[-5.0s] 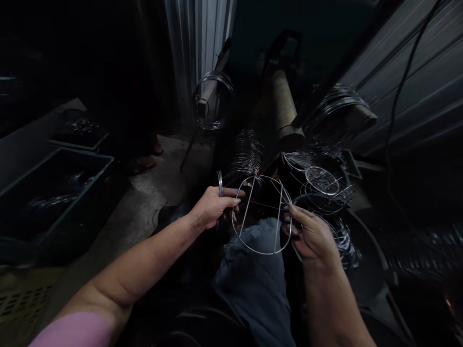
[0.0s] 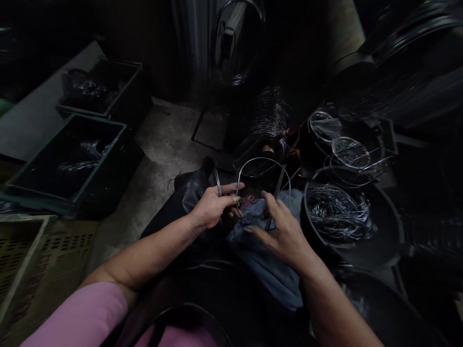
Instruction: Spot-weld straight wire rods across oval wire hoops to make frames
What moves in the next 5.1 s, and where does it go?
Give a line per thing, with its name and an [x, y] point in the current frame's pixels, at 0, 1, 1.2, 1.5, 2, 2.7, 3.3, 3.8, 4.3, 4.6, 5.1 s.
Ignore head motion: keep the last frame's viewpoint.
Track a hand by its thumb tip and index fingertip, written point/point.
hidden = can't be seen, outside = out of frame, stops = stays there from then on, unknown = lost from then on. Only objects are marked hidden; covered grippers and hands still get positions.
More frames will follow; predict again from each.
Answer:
oval wire hoop: [263, 193] [285, 191] [288, 183] [293, 175] [293, 171] [250, 183] [253, 188] [252, 188] [256, 178] [259, 173] [263, 169]
small bunch of straight wire rods: [218, 183] [234, 178] [237, 172] [241, 163] [242, 161] [204, 175] [207, 179] [203, 174] [207, 163] [209, 159] [213, 155]
few straight wire rods: [277, 191] [261, 181] [264, 174] [268, 165] [269, 162] [292, 215] [293, 201] [249, 189] [250, 180] [255, 174] [262, 168]
left hand: [241, 196]/[244, 185] [259, 195]/[263, 184] [263, 186]/[266, 175] [266, 177]/[271, 167] [270, 175]/[273, 164] [226, 186]/[230, 175] [231, 190]/[234, 178] [228, 188]/[231, 176] [232, 176]/[235, 167] [234, 171]/[237, 161] [237, 166]/[242, 157]
right hand: [254, 225]/[265, 190] [261, 218]/[257, 192] [266, 209]/[259, 184] [269, 200]/[262, 176] [272, 198]/[262, 179] [308, 221]/[306, 205] [274, 249]/[285, 209] [264, 219]/[254, 203] [264, 210]/[258, 194] [266, 204]/[260, 187] [270, 201]/[266, 183]

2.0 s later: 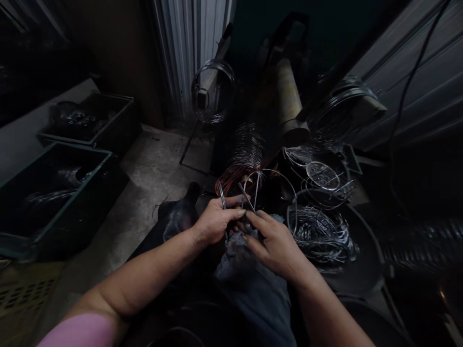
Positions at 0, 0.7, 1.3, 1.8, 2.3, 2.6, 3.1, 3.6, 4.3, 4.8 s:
oval wire hoop: [269, 205] [232, 217] [235, 222] [234, 221] [237, 212] [240, 207] [243, 203] [245, 225] [242, 227] [246, 210]
small bunch of straight wire rods: [222, 197] [185, 212] [188, 216] [185, 211] [188, 200] [190, 196] [194, 192] [201, 203] [195, 205] [199, 190]
few straight wire rods: [247, 198] [275, 248] [271, 237] [231, 223] [232, 214] [235, 208] [241, 203] [232, 210] [272, 199] [275, 180]
left hand: [247, 211]/[251, 199] [208, 223]/[212, 209] [212, 227]/[216, 212] [209, 225]/[213, 211] [212, 213]/[216, 201] [214, 208]/[218, 196] [217, 203]/[222, 192] [223, 228]/[231, 215] [219, 220]/[222, 208] [224, 199]/[225, 190]
right hand: [251, 234]/[241, 215] [290, 255]/[286, 237] [257, 292]/[263, 246] [247, 256]/[236, 239] [246, 246]/[239, 230] [248, 239]/[241, 222] [251, 236]/[246, 218] [256, 248]/[234, 232] [262, 218]/[262, 213] [258, 198]/[262, 197]

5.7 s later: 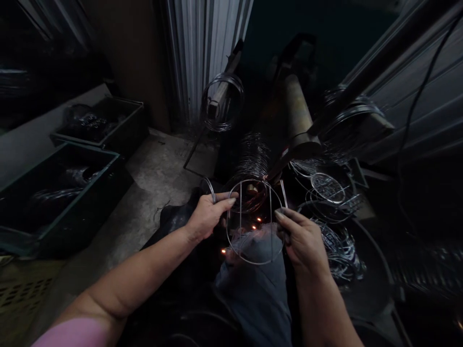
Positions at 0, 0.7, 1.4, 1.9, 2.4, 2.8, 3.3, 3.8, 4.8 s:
oval wire hoop: [255, 221] [274, 220] [248, 194] hidden hidden hidden hidden hidden hidden
oval wire hoop: hidden hidden hidden [217, 254] [219, 269] [235, 261] [251, 249] [250, 237] [271, 234]
small bunch of straight wire rods: [211, 191] [243, 183] hidden hidden hidden hidden hidden hidden hidden
few straight wire rods: [284, 196] [308, 203] [302, 201] [255, 217] [233, 223] [285, 228] [289, 229] [273, 226] [247, 220]
left hand: [237, 200]/[239, 195] [267, 200]/[264, 193] [207, 205]/[211, 195] [203, 227]/[205, 204] [215, 255]/[232, 237] [218, 259]/[223, 228] [222, 257]/[227, 244] [233, 248]/[236, 230] [246, 241]/[250, 219]
right hand: [276, 213]/[277, 210] [298, 219]/[300, 216] [276, 212]/[275, 214] [245, 237]/[241, 234] [222, 248]/[219, 247] [259, 248]/[261, 242] [270, 239]/[271, 238] [289, 280]/[284, 260] [244, 262]/[243, 239]

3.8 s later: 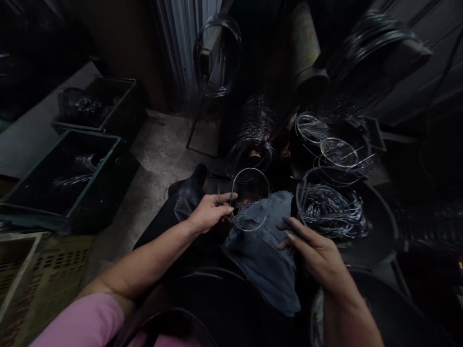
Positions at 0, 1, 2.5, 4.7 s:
oval wire hoop: [250, 200] [271, 192] [241, 188] [235, 194]
few straight wire rods: [273, 184] [246, 183] hidden hidden
left hand: [235, 209]/[237, 195] [245, 199]/[250, 181] [215, 192]/[219, 175] [219, 193]/[227, 189]
right hand: [288, 231]/[284, 216] [245, 220]/[243, 201] [247, 222]/[244, 204] [254, 194]/[256, 190]

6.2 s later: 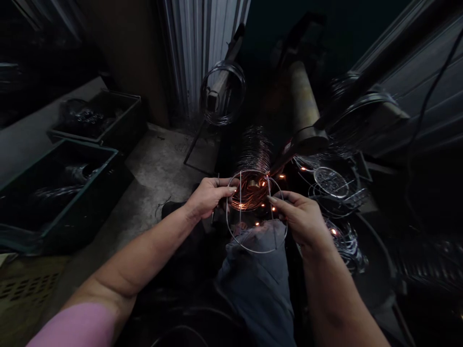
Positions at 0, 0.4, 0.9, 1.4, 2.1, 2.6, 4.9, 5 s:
oval wire hoop: [257, 211] [261, 225] [277, 216] [272, 216] [271, 217] [251, 196] hidden hidden
bunch of straight wire rods: hidden hidden hidden hidden hidden hidden outside [406, 328]
left hand: [240, 189]/[242, 183] [253, 204]/[249, 194] [271, 193]/[270, 186] [270, 197]/[267, 187] [269, 196]/[266, 187] [224, 206]/[216, 187] [231, 273]/[237, 246] [229, 269]/[235, 242]
right hand: [270, 196]/[272, 199] [278, 216]/[280, 213] [294, 206]/[296, 207] [287, 209]/[289, 211] [288, 209]/[290, 212] unknown

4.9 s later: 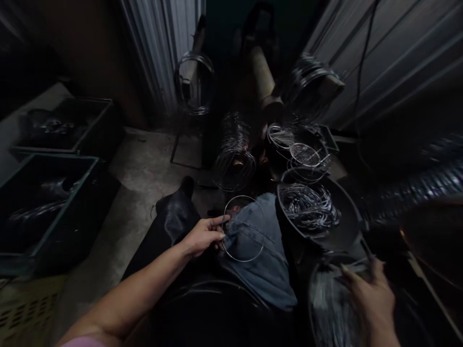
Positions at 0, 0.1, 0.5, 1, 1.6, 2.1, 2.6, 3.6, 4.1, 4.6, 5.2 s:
oval wire hoop: [243, 227] [242, 224] [232, 211] [252, 203] [257, 188] [259, 180] [242, 191] [227, 195] [217, 200] [224, 201] [230, 190]
bunch of straight wire rods: [354, 264] [360, 244] [281, 225] [230, 200] [233, 186] [236, 175] [245, 186] [205, 235] [232, 210] [222, 203] [226, 190]
left hand: [228, 238]/[231, 218] [226, 234]/[228, 215] [218, 218]/[219, 203] [233, 212]/[236, 196] [237, 197]/[240, 183] [239, 186]/[242, 173] [222, 197]/[226, 185] [211, 201]/[212, 188] [200, 207]/[202, 193] [204, 206]/[207, 191] [209, 194]/[212, 181]
right hand: [342, 252]/[361, 244] [333, 241]/[346, 231] [279, 229]/[278, 217] [238, 237]/[229, 215] [242, 219]/[232, 201] [245, 207]/[235, 191] [253, 229]/[241, 206] [226, 256]/[211, 262] [248, 239]/[230, 229] [241, 228]/[228, 215] [245, 215]/[234, 206]

